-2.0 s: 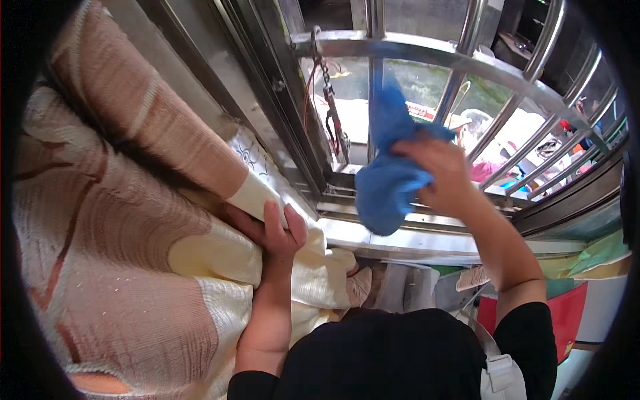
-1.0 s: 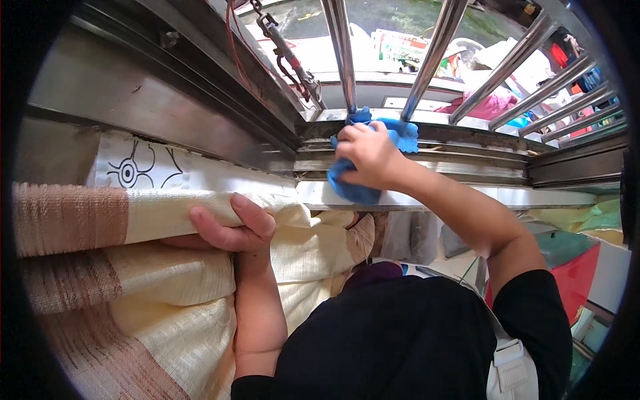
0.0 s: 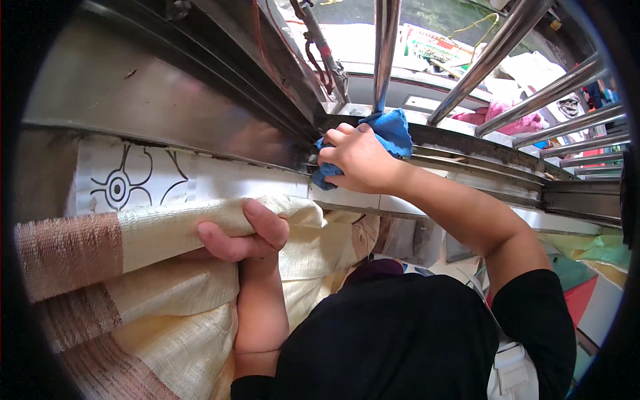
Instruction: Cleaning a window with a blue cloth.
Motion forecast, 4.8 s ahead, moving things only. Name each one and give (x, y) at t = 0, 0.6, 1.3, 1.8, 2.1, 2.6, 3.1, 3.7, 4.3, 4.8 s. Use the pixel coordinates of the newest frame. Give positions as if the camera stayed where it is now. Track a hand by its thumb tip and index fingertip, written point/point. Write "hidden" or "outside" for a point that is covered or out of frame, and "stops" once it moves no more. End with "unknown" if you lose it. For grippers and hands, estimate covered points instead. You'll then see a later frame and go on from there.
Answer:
blue cleaning cloth: (368, 143) (373, 134) (450, 153) (529, 178) (512, 174) (505, 162) (459, 152) (374, 136) (327, 149) (494, 174)
cream and pink-brown patterned curtain: (160, 295) (164, 297) (190, 286) (221, 279) (232, 271) (204, 275) (206, 279) (177, 304) (168, 300) (202, 293)
left hand: (271, 172)/(258, 193) (281, 169)/(268, 190) (245, 192)/(196, 211) (230, 197)/(171, 207) (237, 193)/(176, 199) (231, 193)/(176, 205) (233, 198)/(181, 208) (262, 186)/(246, 198) (251, 195)/(234, 208) (250, 191)/(205, 207)
right hand: (335, 178)/(329, 162) (334, 164)/(326, 154) (404, 176)/(401, 169) (510, 191)/(504, 182) (476, 183)/(477, 172) (495, 164)/(506, 153) (462, 161)/(465, 150) (355, 149)/(355, 130) (326, 177)/(318, 151) (482, 186)/(490, 170)

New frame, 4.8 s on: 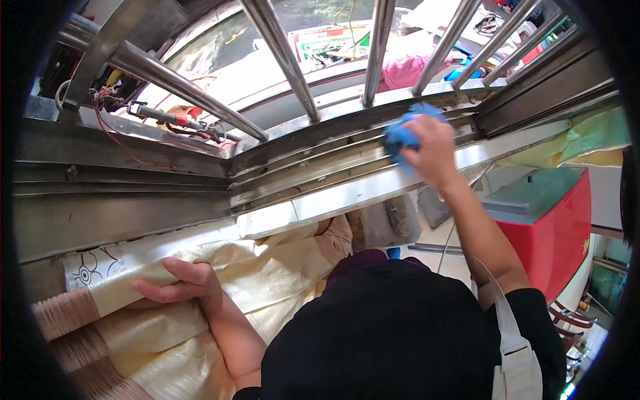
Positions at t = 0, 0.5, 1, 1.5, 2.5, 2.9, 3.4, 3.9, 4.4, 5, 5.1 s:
blue cleaning cloth: (409, 132) (442, 130) (444, 130) (444, 129) (410, 109) (424, 110) (436, 102) (361, 133) (358, 136) (364, 140) (348, 144)
cream and pink-brown patterned curtain: (160, 330) (175, 346) (169, 316) stops
left hand: (171, 253)/(140, 273) (219, 227)/(211, 221) (337, 141)/(347, 139) (329, 146)/(345, 141) (281, 220)/(269, 198) (280, 217)/(269, 195) (281, 217)/(272, 195) (283, 217)/(273, 195) (290, 218)/(282, 197) (294, 221)/(286, 212) (294, 222)/(285, 214)
right hand: (402, 151)/(402, 131) (435, 145)/(443, 123) (425, 153)/(437, 125) (427, 153)/(438, 124) (396, 127)/(399, 99) (387, 103)/(380, 90) (438, 104)/(437, 84) (321, 167)/(321, 149) (346, 171)/(335, 151) (370, 169)/(356, 158) (348, 178)/(334, 169)

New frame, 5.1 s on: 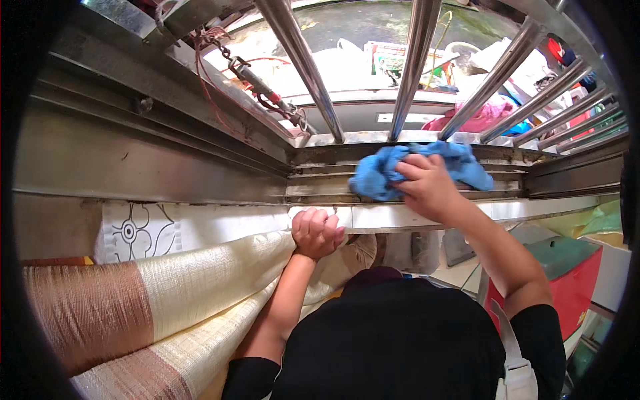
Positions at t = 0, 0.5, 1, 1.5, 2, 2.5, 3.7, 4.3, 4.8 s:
blue cleaning cloth: (412, 168) (350, 166) (498, 170) (431, 169) (375, 164) (361, 159) (427, 163) (484, 188) (349, 192)
left hand: (340, 226)/(335, 216) (332, 225)/(325, 212) (335, 227)/(331, 216) (337, 225)/(333, 217) (340, 224)/(332, 216) (331, 221)/(325, 217) (228, 232)/(154, 252) (226, 229)/(159, 244) (213, 230)/(157, 241)
right hand: (403, 199)/(394, 188) (327, 213)/(333, 205) (502, 194)/(506, 193) (419, 198)/(406, 180) (360, 195)/(340, 179) (332, 192)/(320, 179) (431, 195)/(416, 198) (477, 206)/(467, 189) (328, 242)/(320, 238)

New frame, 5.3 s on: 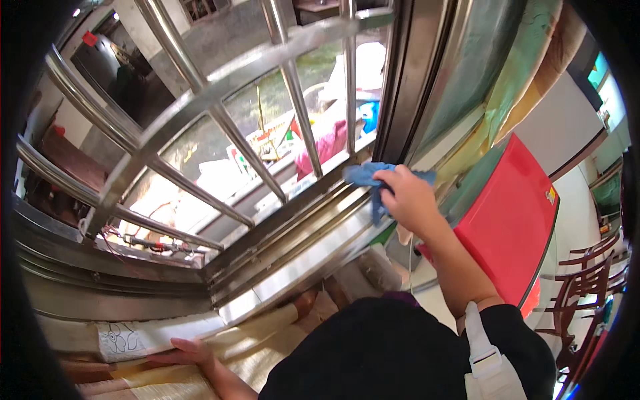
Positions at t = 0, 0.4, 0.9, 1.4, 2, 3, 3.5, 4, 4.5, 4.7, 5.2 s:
blue cleaning cloth: (380, 182) (367, 160) (383, 169) (338, 25) (257, 89) (191, 125) (173, 151) (126, 171) hidden hidden hidden
right hand: (379, 203)/(375, 188) (379, 169)/(375, 162) (377, 175)/(376, 173) (317, 29)/(311, 10) (203, 118)/(195, 98) (170, 163)/(141, 138) (149, 199)/(137, 198) (118, 210)/(102, 208) unknown

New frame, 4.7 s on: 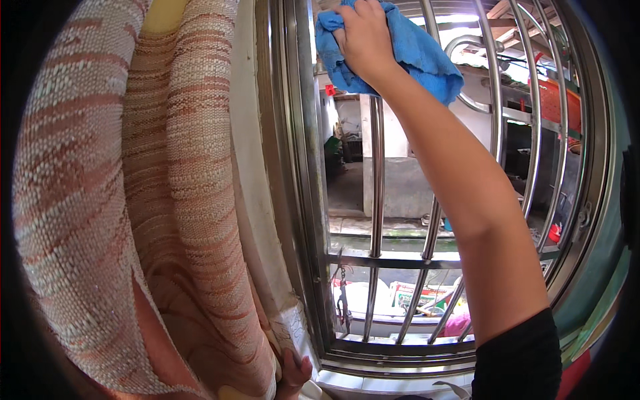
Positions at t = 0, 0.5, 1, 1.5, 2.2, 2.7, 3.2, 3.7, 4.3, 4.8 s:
blue cleaning cloth: (386, 52) (328, 158) (378, 69) (471, 90) (521, 123) (550, 91) (531, 228) (513, 228) (499, 264) (397, 264)
left hand: (307, 361)/(289, 352) (302, 358)/(281, 345) (296, 350)/(279, 338) (284, 348)/(264, 336) (281, 346)/(255, 332) (269, 343)/(249, 330) (286, 352)/(259, 337) (288, 356)/(259, 340) (294, 357)/(265, 343) (300, 355)/(271, 343)
right hand: (332, 27)/(329, 10) (298, 150)/(301, 112) (360, 75)/(349, 39) (476, 98)/(473, 74) (519, 134)/(534, 110) (546, 93)/(551, 71) (533, 236)/(543, 211) (510, 235)/(518, 210) (482, 271)/(485, 257) (384, 258)/(372, 232)

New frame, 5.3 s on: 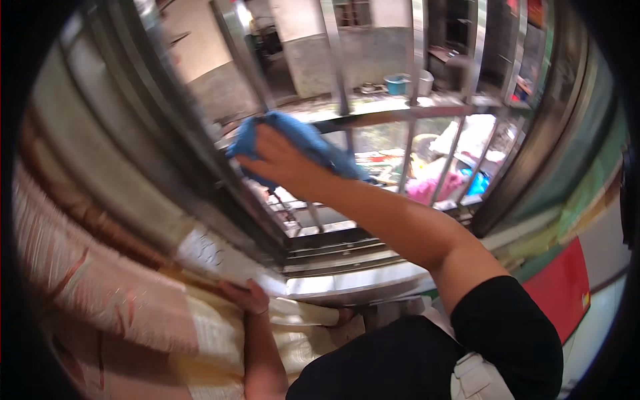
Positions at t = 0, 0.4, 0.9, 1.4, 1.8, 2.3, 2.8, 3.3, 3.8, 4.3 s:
blue cleaning cloth: (290, 148) (402, 138) (400, 217) (432, 212) (485, 183) (474, 157) hidden hidden hidden hidden
left hand: (251, 283)/(216, 280) (240, 280)/(201, 277) (242, 282)/(199, 278) (234, 281)/(195, 278) (235, 276)/(200, 274) (243, 226)/(210, 227) (246, 246)/(218, 243) (256, 270)/(230, 264) (259, 266)/(234, 260) (249, 260)/(226, 256)
right hand: (265, 172)/(239, 161) (397, 147)/(392, 131) (408, 214)/(405, 204) (447, 217)/(444, 206) (484, 188)/(484, 186) (475, 167)/(474, 162) unknown

